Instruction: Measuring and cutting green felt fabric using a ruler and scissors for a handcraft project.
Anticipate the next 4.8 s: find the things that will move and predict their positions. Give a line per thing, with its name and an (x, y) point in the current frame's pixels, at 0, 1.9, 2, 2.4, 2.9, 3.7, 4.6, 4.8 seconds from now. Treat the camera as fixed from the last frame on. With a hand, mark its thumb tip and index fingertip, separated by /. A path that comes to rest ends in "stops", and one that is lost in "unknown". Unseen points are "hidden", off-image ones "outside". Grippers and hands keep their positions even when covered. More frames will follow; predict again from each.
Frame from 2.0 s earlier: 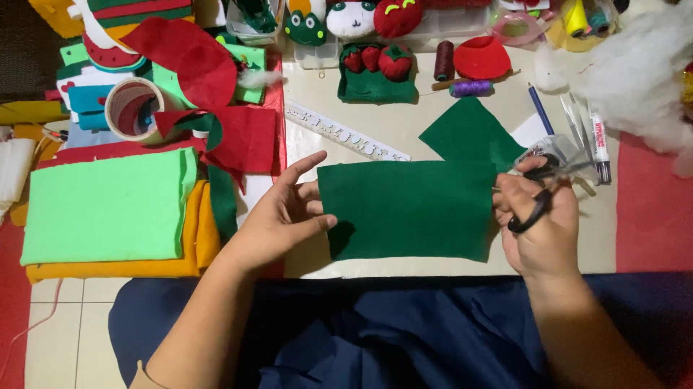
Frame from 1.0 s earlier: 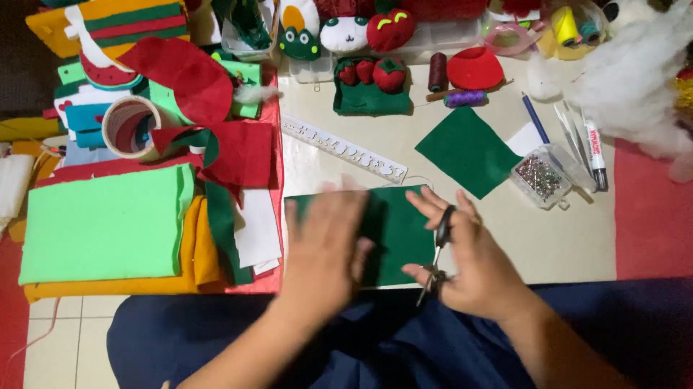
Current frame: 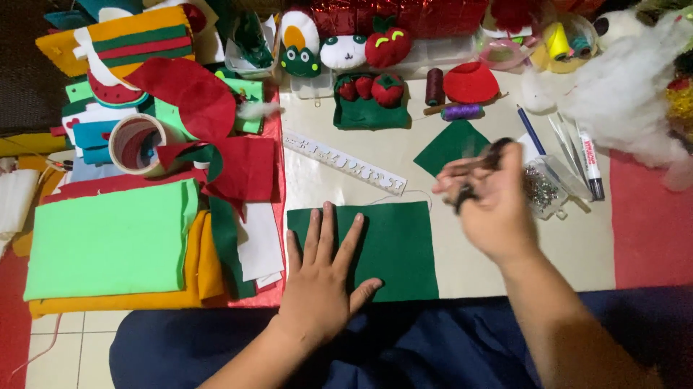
dark green felt rectangle: (363, 251) (395, 247) (395, 247) (394, 242) (402, 232) (402, 244) (389, 259) (383, 261)
black-handled scissors: (472, 176) hidden hidden (444, 254) (455, 231) (551, 199) (388, 174) (386, 164)
left hand: (383, 281)/(359, 217) (407, 289)/(378, 219) (390, 284)/(352, 217) (354, 224)/(357, 181) (392, 259)/(381, 199) (416, 360)/(427, 279) (402, 310)/(418, 252) (407, 304)/(410, 252)

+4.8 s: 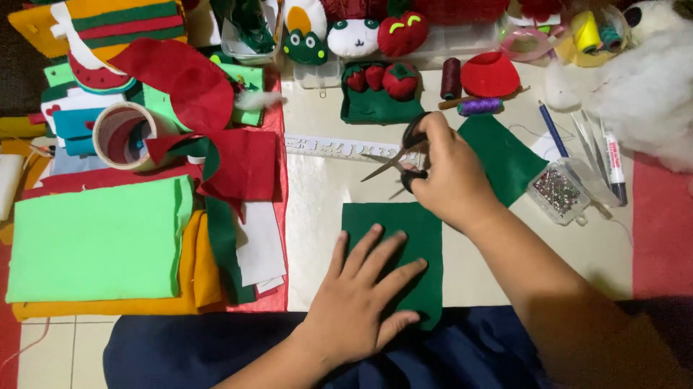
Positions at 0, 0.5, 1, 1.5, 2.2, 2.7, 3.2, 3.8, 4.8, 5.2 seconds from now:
black-handled scissors: (398, 161) (435, 192) (467, 256) (465, 256) (487, 267) stops
clear ruler with cartoon print: (353, 150) (371, 188) (392, 208) (393, 205) (394, 215) (389, 215) (387, 215) (392, 214) stops
left hand: (420, 316)/(424, 259) (408, 289)/(409, 243) (347, 218)/(359, 210) (351, 228)/(360, 212) (333, 234)/(313, 194) (330, 233)/(308, 194) (319, 230)/(332, 207) (320, 240)/(335, 208) (346, 223)/(356, 197) (358, 228)/(375, 209)
right hand: (413, 169)/(415, 142) (445, 189)/(441, 167) (465, 235)/(454, 232) (457, 241)/(451, 220) (465, 250)/(466, 244) (468, 253)/(454, 233) (474, 250)/(450, 243) (463, 246)/(452, 230) (462, 242)/(454, 229) (466, 248)/(455, 231)

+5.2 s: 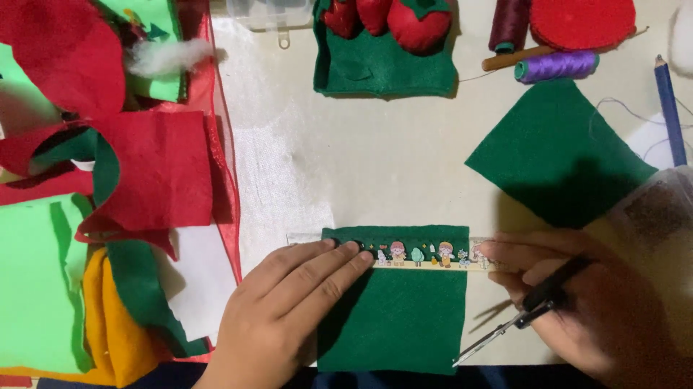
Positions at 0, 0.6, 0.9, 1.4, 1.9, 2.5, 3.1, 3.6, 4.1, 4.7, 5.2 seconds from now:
dark green felt rectangle: (392, 300) (392, 300) (392, 300) (392, 300) (392, 300) (392, 300) (399, 312) (397, 310) (396, 310) (399, 321) (391, 338)
black-handled scissors: (520, 316) (516, 316) (503, 312) (499, 305) (498, 296) (497, 286) (565, 300) (621, 227) (657, 265) (469, 322) (526, 384)
clear ruler with cartoon print: (392, 253) (393, 252) (392, 249) (393, 248) (391, 245) (389, 243) (433, 251) (500, 210) (510, 201) (501, 203) (501, 203)
left hand: (337, 299)/(366, 256) (331, 285)/(367, 253) (327, 277)/(363, 248) (325, 273)/(366, 247) (322, 270)/(360, 246) (320, 267)/(361, 245) (348, 279)/(357, 255) (371, 285)/(297, 194) (374, 294)/(325, 217) (345, 324)/(283, 295) (315, 327)/(267, 252)
right hand: (496, 283)/(482, 255) (509, 280)/(491, 251) (501, 273)/(474, 242) (489, 274)/(475, 237) (483, 270)/(467, 239) (532, 279)/(471, 236) (535, 250)/(506, 240) (598, 254)/(608, 220) (678, 185)/outside (453, 315)/(485, 268) (456, 347)/(467, 350)

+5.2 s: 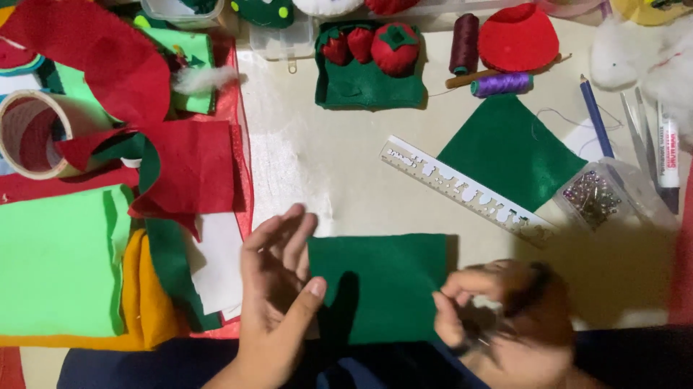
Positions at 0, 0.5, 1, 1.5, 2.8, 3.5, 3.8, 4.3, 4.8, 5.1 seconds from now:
dark green felt rectangle: (379, 290) (384, 307) (382, 319) (383, 314) (370, 268) stops
black-handled scissors: (487, 324) (520, 295) (512, 309) (507, 312) (439, 277) (446, 280) stops
clear ruler with cartoon print: (468, 191) (468, 191) (468, 191) (468, 191) (377, 232) stops
left hand: (319, 282)/(281, 223) (351, 308)/(366, 305) (349, 317)/(357, 318) (350, 312)/(358, 310) (333, 260)/(344, 236) (335, 258)/(345, 233) (334, 258)/(344, 232) (334, 255)/(344, 228) (324, 254)/(344, 226) (325, 263)/(343, 236)
right hand: (433, 300)/(441, 303) (496, 353)/(510, 239) (521, 362)/(521, 319) (505, 365)/(546, 326) (439, 252)/(429, 233) (434, 252)/(430, 234) (438, 253)/(434, 238) (438, 250)/(431, 238) (442, 244)/(438, 236) (459, 249)/(442, 220)

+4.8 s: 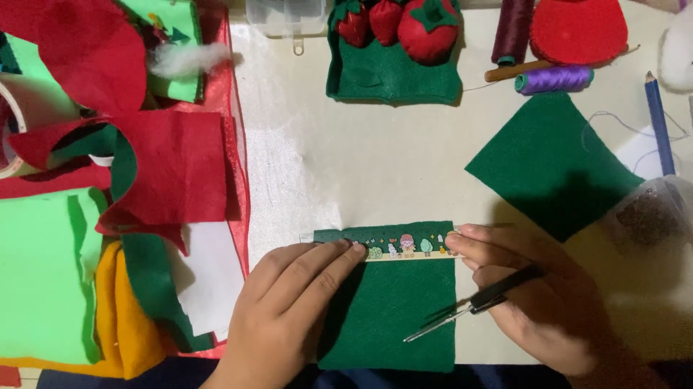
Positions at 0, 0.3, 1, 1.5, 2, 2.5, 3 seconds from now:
dark green felt rectangle: (386, 297) (386, 297) (386, 297) (386, 300) (391, 320) stops
black-handled scissors: (472, 304) (471, 307) (468, 308) (471, 310) (484, 354) (477, 346) (478, 344)
clear ruler with cartoon print: (395, 246) (396, 249) (395, 248) (396, 249) (411, 285) (409, 279) (410, 278)
left hand: (332, 283)/(357, 249) (334, 297)/(355, 263) (328, 303)/(351, 262) (396, 338)/(418, 311) (392, 362)/(409, 329) (347, 317)/(362, 286) (348, 320)/(361, 286)
right hand: (465, 265)/(461, 256) (486, 273)/(466, 237) (451, 278)/(461, 255) (485, 280)/(470, 240) (489, 331)/(473, 303) (498, 318)/(481, 271) (486, 327)/(467, 288)

